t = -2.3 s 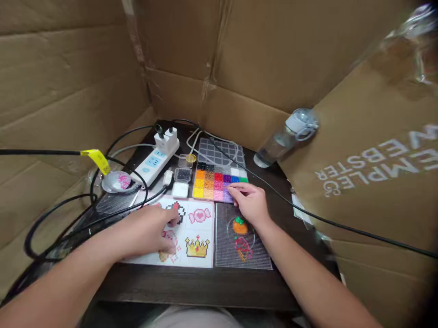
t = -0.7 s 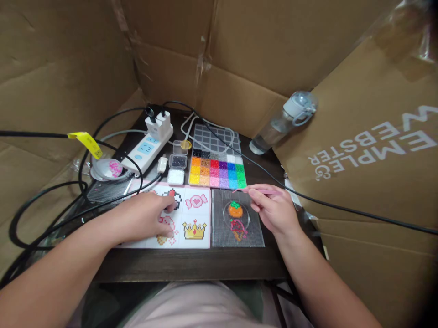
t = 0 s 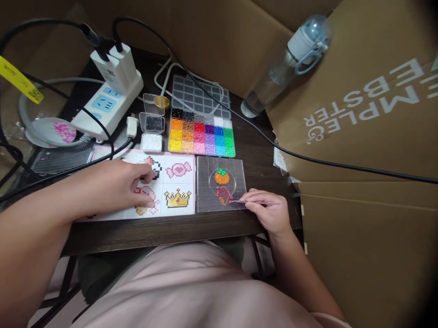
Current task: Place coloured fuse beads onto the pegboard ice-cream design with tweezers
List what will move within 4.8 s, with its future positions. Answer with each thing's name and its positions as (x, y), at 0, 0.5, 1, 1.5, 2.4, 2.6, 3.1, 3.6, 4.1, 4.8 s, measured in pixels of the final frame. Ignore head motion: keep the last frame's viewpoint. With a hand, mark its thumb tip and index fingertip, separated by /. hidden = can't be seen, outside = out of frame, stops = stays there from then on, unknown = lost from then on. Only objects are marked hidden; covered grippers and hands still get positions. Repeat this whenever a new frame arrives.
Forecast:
pink tweezers: (253, 202) (253, 203) (253, 201) (254, 199) (226, 131) (221, 133) (221, 136) (226, 133) (259, 186) (254, 207)
right hand: (245, 202)/(242, 203) (243, 204)/(241, 204) (248, 202)/(248, 202) (247, 202)/(249, 201) (217, 133)/(215, 134) (211, 134)/(209, 135) (211, 136)/(209, 138) (216, 133)/(214, 135) (252, 187)/(251, 188) (246, 205)/(244, 208)

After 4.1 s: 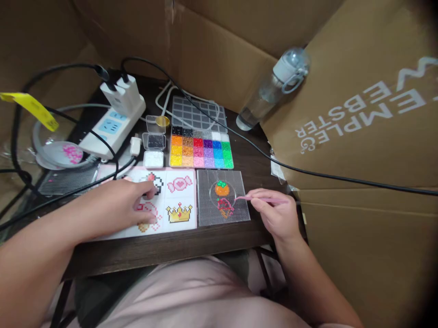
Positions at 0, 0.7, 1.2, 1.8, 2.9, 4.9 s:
pink tweezers: (259, 198) (255, 219) (255, 218) (258, 217) (246, 168) (238, 159)
right hand: (252, 199)/(251, 200) (248, 218)/(246, 221) (247, 219)/(246, 221) (250, 218)/(250, 218) (238, 167)/(237, 166) (233, 161)/(230, 162)

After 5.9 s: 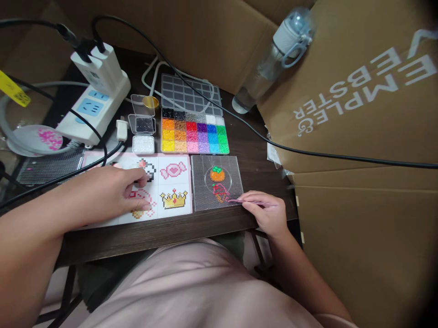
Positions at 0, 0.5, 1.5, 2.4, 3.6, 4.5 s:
pink tweezers: (251, 201) (252, 200) (251, 201) (246, 159) (211, 134) (255, 179)
right hand: (243, 201)/(241, 203) (243, 202)/(241, 202) (242, 201)/(240, 203) (237, 159)/(236, 157) (200, 134)/(199, 134) (249, 181)/(248, 178)

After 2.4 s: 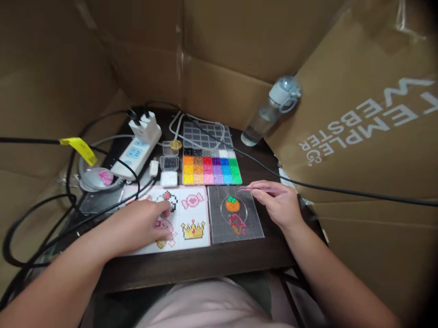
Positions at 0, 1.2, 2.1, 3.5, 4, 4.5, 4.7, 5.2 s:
pink tweezers: (259, 190) (225, 167) (269, 209) (272, 230) (273, 219) (258, 182) (255, 186) (254, 178)
right hand: (251, 190)/(249, 187) (216, 168)/(215, 167) (264, 211)/(263, 209) (264, 231)/(262, 229) (265, 222)/(265, 219) (246, 183)/(248, 181) (244, 185)/(245, 182) (244, 178)/(244, 178)

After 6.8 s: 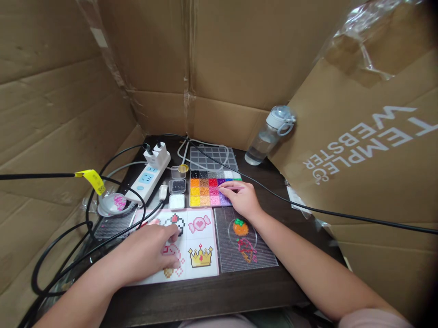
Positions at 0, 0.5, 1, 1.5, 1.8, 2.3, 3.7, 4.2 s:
pink tweezers: (229, 188) (229, 187) (260, 204) (284, 255) (283, 257) (283, 258) (289, 240) (289, 238)
right hand: (221, 188)/(219, 188) (221, 188)/(220, 187) (251, 204)/(250, 204) (277, 254)/(276, 256) (275, 257)/(273, 259) (274, 259)/(273, 260) (288, 245)/(287, 236) (290, 241)/(290, 235)

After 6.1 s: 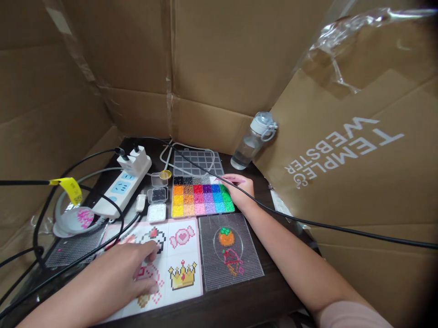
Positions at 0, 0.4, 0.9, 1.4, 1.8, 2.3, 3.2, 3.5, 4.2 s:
pink tweezers: (229, 181) (228, 181) (228, 181) (231, 181) (243, 188) (266, 252) (266, 260) (266, 260) (265, 251)
left hand: (153, 281)/(152, 268) (153, 280)/(153, 267) (154, 280)/(153, 266) (153, 280)/(152, 266) (153, 280)/(152, 266) (156, 272)/(149, 264) stops
right hand: (219, 179)/(221, 179) (220, 178)/(220, 179) (219, 178)/(220, 179) (222, 177)/(223, 177) (236, 186)/(237, 186) (262, 253)/(260, 253) (257, 261)/(256, 262) (257, 260)/(255, 262) (261, 251)/(259, 250)

